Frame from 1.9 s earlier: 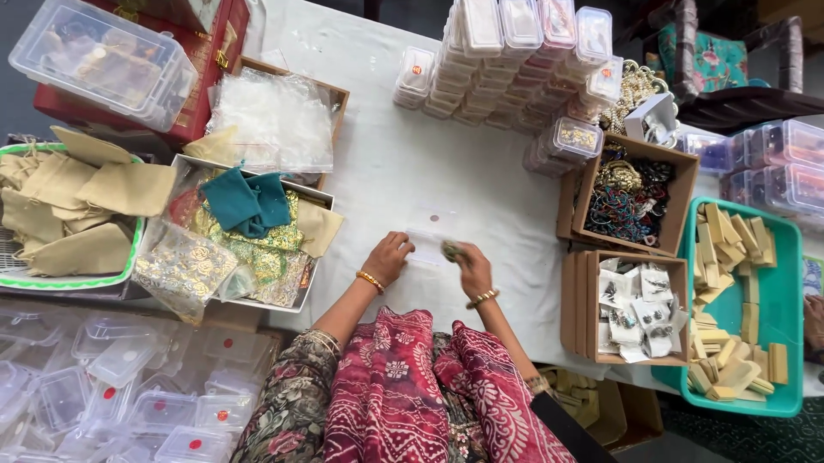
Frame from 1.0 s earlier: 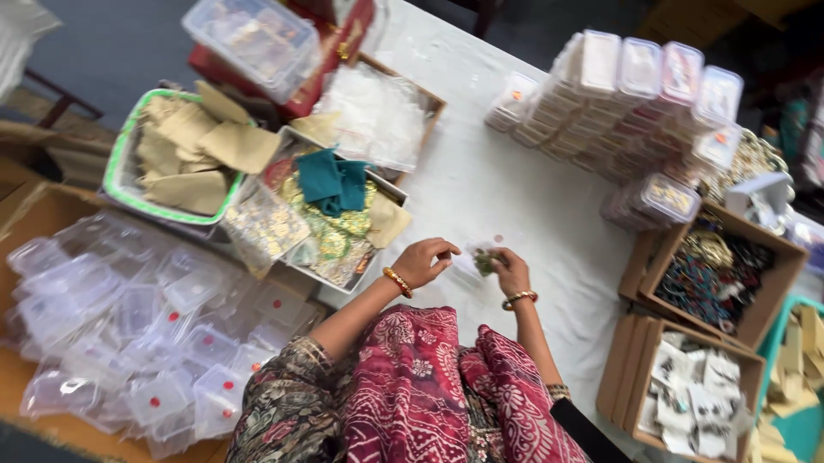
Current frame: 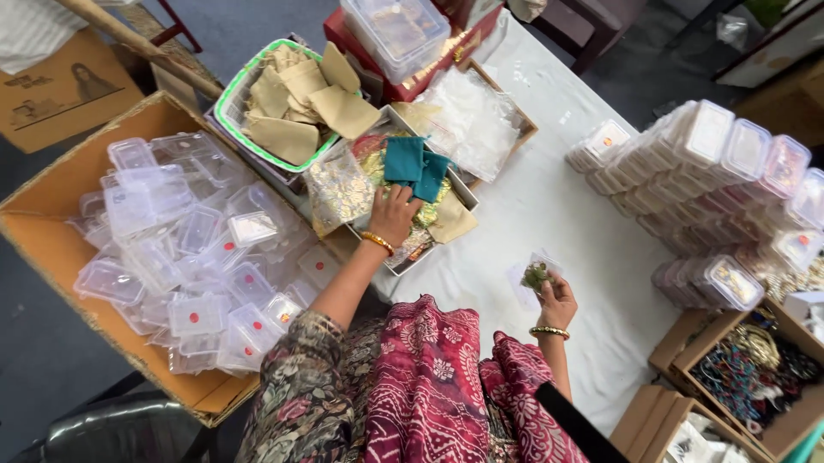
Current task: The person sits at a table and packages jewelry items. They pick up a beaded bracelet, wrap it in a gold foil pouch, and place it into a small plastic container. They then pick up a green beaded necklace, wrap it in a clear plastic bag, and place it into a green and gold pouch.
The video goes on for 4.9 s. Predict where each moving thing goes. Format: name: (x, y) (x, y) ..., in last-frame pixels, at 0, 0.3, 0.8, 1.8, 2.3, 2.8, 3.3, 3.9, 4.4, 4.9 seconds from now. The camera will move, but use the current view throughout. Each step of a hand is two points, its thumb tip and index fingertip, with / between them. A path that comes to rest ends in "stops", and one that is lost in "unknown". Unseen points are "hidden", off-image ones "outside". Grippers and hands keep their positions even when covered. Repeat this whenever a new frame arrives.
green beaded necklace in clear bag: (536, 275) (551, 284) (491, 297) (549, 318) (557, 325) (553, 324) (534, 314) (531, 313) (506, 306) hidden
green and gold pouch: hidden (444, 189) (497, 228) (488, 262) (503, 276) (515, 263) (504, 257) stops
left hand: (409, 215)/(419, 203) (438, 195)/(433, 191) (494, 205)/(494, 202) (484, 263)/(479, 242) (495, 285)/(494, 272) (500, 274)/(500, 275) (511, 290)/(502, 289) (504, 286)/(500, 286) (513, 290)/(512, 286) (501, 279)/(513, 264)
right hand: (545, 281)/(550, 271) (560, 292)/(566, 282) (503, 299)/(502, 289) (556, 322)/(560, 316) (566, 334)/(570, 329) (560, 335)/(564, 330) (543, 322)/(544, 318) (537, 325)/(543, 317) (515, 303)/(518, 298) (518, 286)/(525, 280)

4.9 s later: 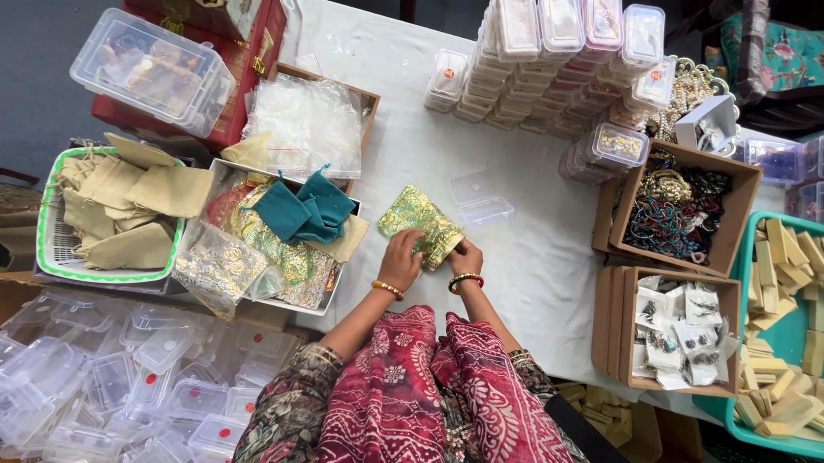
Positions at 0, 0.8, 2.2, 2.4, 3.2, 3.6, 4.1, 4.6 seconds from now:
green and gold pouch: (420, 225) (411, 230) (449, 229) (450, 226) (444, 222) (452, 226) (467, 224) (466, 236)
left hand: (421, 255)/(424, 236) (412, 265)/(414, 239) (444, 224)/(447, 221) (446, 221)/(452, 219) (426, 212)/(431, 214) (425, 227)/(452, 214) (461, 225)/(467, 226) (458, 227)/(463, 226)
right hand: (446, 247)/(450, 237) (433, 239)/(444, 227) (458, 238)/(460, 227) (461, 234)/(461, 223) (460, 268)/(474, 223) (484, 238)/(483, 232) (509, 230)/(502, 229) (491, 248)/(490, 238)

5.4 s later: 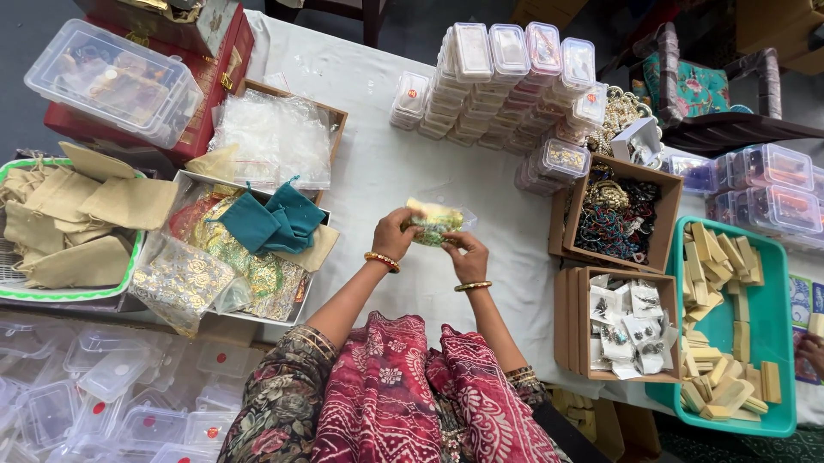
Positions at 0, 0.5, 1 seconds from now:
green and gold pouch: (434, 223) (417, 265) (418, 267)
left hand: (421, 226)/(414, 198) (398, 263)/(400, 255) (412, 287)/(424, 268)
right hand: (443, 243)/(447, 232) (423, 285)/(426, 264) (441, 279)/(437, 265)

